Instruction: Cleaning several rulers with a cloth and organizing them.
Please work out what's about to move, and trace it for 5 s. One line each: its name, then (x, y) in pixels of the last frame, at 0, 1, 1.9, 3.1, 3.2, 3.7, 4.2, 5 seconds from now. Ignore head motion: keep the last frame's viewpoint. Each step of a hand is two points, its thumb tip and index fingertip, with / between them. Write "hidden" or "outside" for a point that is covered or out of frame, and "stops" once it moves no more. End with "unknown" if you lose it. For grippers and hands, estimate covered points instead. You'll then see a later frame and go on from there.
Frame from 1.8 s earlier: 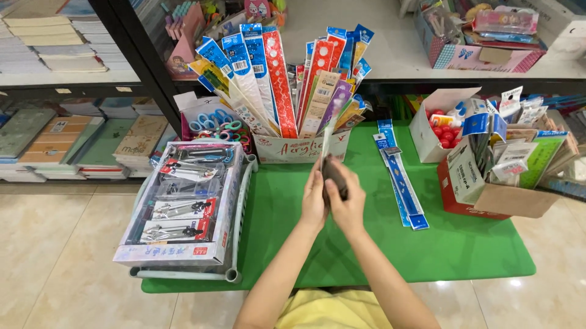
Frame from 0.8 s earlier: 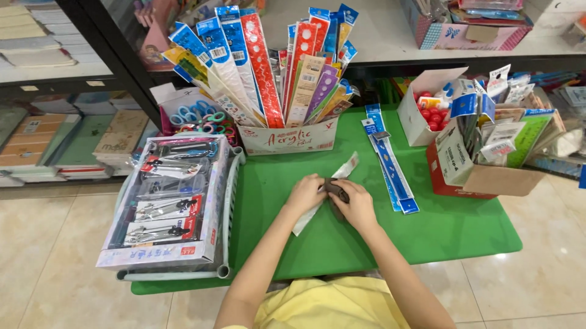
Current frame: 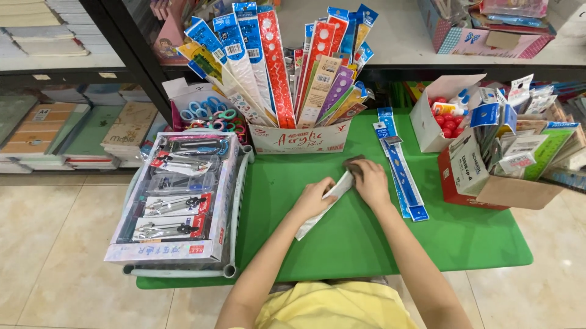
dark brown cloth: (354, 165) (372, 165) (340, 193) (312, 197) (322, 227) (329, 247) (361, 216) (361, 216)
yellow ruler in white-backed sleeve: (328, 198) (328, 200) (319, 211) (316, 210) (317, 208) (315, 209) (327, 193) (416, 178)
left hand: (337, 198)/(334, 185) (328, 172)/(332, 156) (321, 180)/(316, 169) (312, 174)/(307, 174) (312, 171)/(308, 174) (311, 171)/(306, 175) (315, 162)/(313, 166) (388, 189)/(388, 179)
right hand: (355, 171)/(353, 163) (373, 153)/(386, 137) (335, 187)/(338, 172) (323, 204)/(310, 198) (329, 229)/(313, 227) (341, 255)/(320, 246) (349, 188)/(343, 181) (403, 185)/(419, 161)

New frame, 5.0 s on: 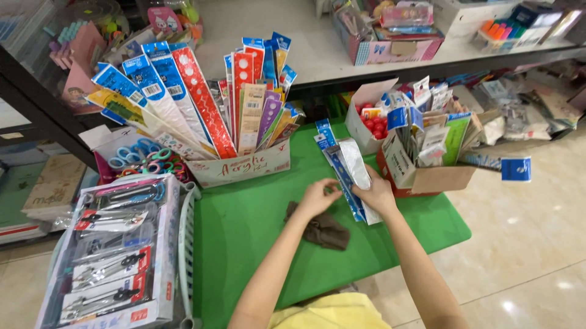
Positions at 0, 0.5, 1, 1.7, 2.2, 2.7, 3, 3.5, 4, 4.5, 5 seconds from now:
dark brown cloth: (320, 228) (320, 228) (320, 228) (320, 228) (320, 228) (320, 228) (303, 216) (323, 203) (286, 214) (291, 203) (289, 213)
yellow ruler in white-backed sleeve: (360, 180) (358, 165) (354, 165) stops
white patterned ruler with red top: hidden hidden hidden hidden (275, 133) (296, 162) (285, 185) (289, 202) (289, 198) stops
left hand: (341, 194)/(339, 184) (346, 200)/(346, 192) (348, 204)/(346, 193) (313, 178)/(310, 164) (262, 160)/(246, 142) (279, 177)/(277, 173) (274, 199)/(271, 198) (259, 217)/(259, 215) (271, 248)/(266, 230) (270, 242)/(266, 231) (274, 243)/(268, 225)
right hand: (352, 187)/(362, 162) (355, 176)/(367, 157) (362, 167)/(364, 158) (321, 158)/(324, 149) (292, 120)/(294, 113) (334, 125)/(327, 130) (296, 232)/(295, 205) (315, 196)/(318, 182) (276, 221)/(273, 212) (285, 207)/(286, 198) (284, 210)/(279, 203)

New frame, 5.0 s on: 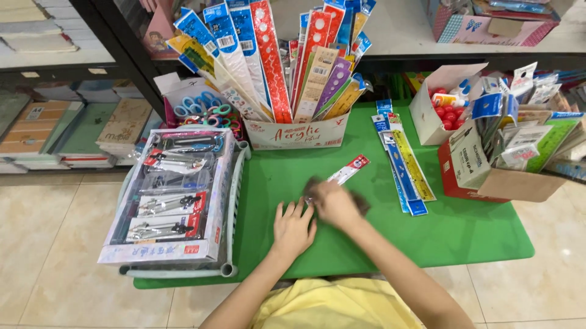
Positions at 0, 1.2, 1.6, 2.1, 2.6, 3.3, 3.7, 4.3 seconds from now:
dark brown cloth: (331, 195) (323, 196) (366, 170) (383, 182) (351, 171) (377, 161) (369, 162) (343, 174)
white patterned ruler with red top: (337, 178) (339, 179) (339, 178) (348, 168) (338, 175) (359, 166) (356, 160) (335, 147)
left hand: (313, 221)/(310, 203) (321, 226)/(307, 204) (324, 205)/(309, 189) (344, 184)/(330, 176) (332, 175)/(335, 165) (353, 180)/(359, 161) (346, 179)/(352, 159) (325, 158)/(333, 140)
right hand: (327, 191)/(324, 184) (321, 204)/(315, 195) (364, 161)/(370, 155) (398, 164)/(398, 158) (347, 175)/(352, 165) (382, 146)/(391, 137) (372, 146)/(379, 134) (339, 176)/(345, 165)

